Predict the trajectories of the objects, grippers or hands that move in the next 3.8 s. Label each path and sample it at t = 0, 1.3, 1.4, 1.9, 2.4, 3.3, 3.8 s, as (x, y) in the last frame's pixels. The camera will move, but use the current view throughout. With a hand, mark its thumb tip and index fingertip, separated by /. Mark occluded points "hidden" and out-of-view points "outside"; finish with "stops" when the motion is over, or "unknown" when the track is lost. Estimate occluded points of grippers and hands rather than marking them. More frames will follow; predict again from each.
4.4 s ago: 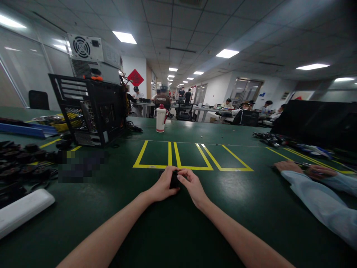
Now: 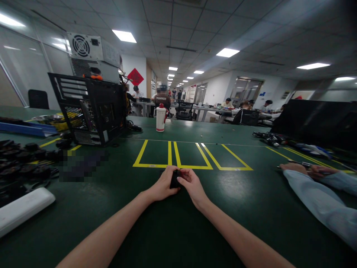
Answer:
right hand: (179, 179)/(180, 171) (178, 179)/(179, 172) (178, 180)/(179, 173) (180, 179)/(180, 172) (179, 179)/(181, 174) (181, 177)/(183, 172) (181, 181)/(176, 178)

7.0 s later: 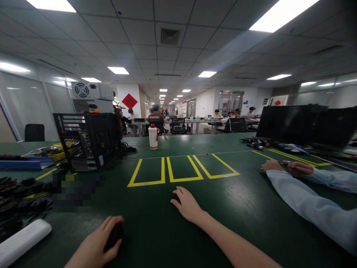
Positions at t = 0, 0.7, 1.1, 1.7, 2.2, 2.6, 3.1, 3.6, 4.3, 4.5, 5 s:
small black device: (114, 235) (169, 190) (171, 197) stops
left hand: (116, 237)/(122, 221) (174, 197)/(174, 181) (174, 209)/(174, 185) (172, 206)/(174, 186) (174, 208)/(174, 186) (173, 206)/(174, 186) stops
right hand: (173, 201)/(172, 192) (173, 189)/(172, 184) (172, 199)/(172, 190) (173, 194)/(172, 191) (172, 199)/(172, 193) (172, 199)/(171, 191) (172, 196)/(171, 189) (172, 194)/(172, 189) (172, 195)/(171, 189) (171, 199)/(172, 192) (173, 194)/(170, 190)

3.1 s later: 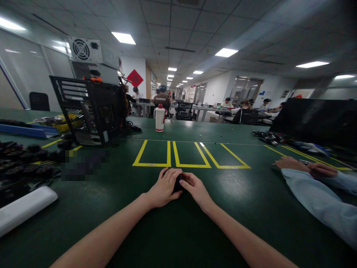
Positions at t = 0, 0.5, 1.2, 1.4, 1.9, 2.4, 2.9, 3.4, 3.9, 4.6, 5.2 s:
left hand: (181, 192)/(184, 172) (181, 192)/(184, 172) (181, 191)/(184, 171) (180, 191)/(183, 172) (180, 191)/(185, 172) (178, 189)/(185, 172) (178, 189)/(185, 171) (177, 188)/(183, 170) stops

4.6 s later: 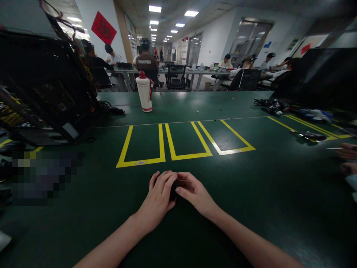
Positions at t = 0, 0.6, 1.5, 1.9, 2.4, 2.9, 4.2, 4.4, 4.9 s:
small black device: (174, 189) (173, 193) (172, 195) (172, 195) (173, 195) (172, 195) (172, 204) (172, 202) (172, 201)
left hand: (169, 195)/(179, 176) (170, 198)/(179, 179) (170, 200)/(178, 180) (171, 201)/(178, 182) (171, 200)/(178, 180) (171, 200)/(178, 179) (170, 208)/(177, 187) (169, 208)/(177, 186) (169, 206)/(176, 185)
right hand: (177, 190)/(175, 177) (177, 195)/(176, 183) (176, 205)/(177, 189) (177, 197)/(175, 185) (177, 197)/(175, 184) (176, 198)/(175, 188) (176, 208)/(176, 199) (176, 205)/(173, 190) (175, 207)/(174, 196)

